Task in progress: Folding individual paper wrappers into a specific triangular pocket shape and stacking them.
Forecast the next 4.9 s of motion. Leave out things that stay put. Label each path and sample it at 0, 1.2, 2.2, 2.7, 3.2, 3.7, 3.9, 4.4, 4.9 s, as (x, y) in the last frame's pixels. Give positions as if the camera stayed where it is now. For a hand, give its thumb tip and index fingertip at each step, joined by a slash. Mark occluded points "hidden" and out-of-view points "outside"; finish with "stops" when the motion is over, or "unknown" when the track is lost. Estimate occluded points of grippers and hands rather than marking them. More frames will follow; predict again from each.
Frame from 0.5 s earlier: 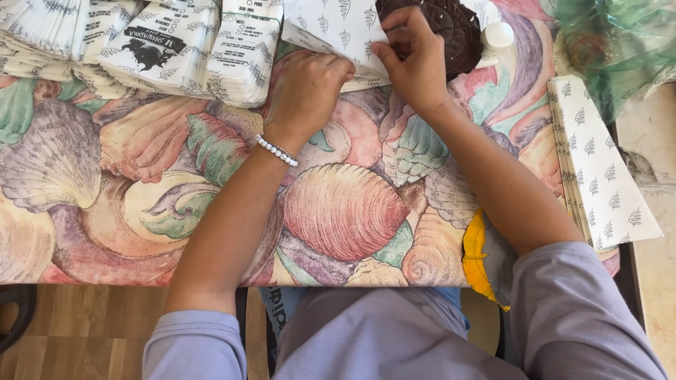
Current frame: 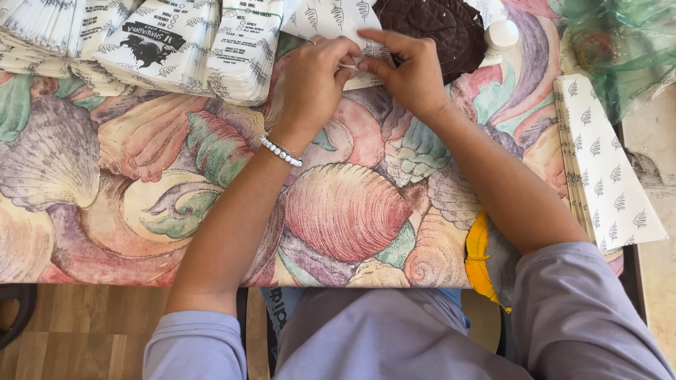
white printed paper wrapper sheets: (336, 26) (333, 66) (328, 93) (317, 111) (227, 74) (266, 87) (320, 84) (342, 86) (347, 91)
small white bottle: (502, 35) (502, 35) (502, 35) (502, 35) (512, 8) (348, 37) hidden hidden hidden
left hand: (356, 71)/(358, 55) (310, 48)/(302, 27) (270, 102)/(262, 82) (262, 105)/(247, 84) (186, 81)/(168, 108) (216, 91)/(208, 81) (255, 82)/(251, 74) (286, 97)/(276, 81) (275, 90)/(276, 78)
right hand: (358, 63)/(364, 27) (388, 39)/(395, 10) (417, 79)/(453, 17) (435, 79)/(446, 32) (495, 5)/outside (427, 94)/outside (425, 108)/(429, 38) (422, 96)/(435, 65) (423, 97)/(430, 75)

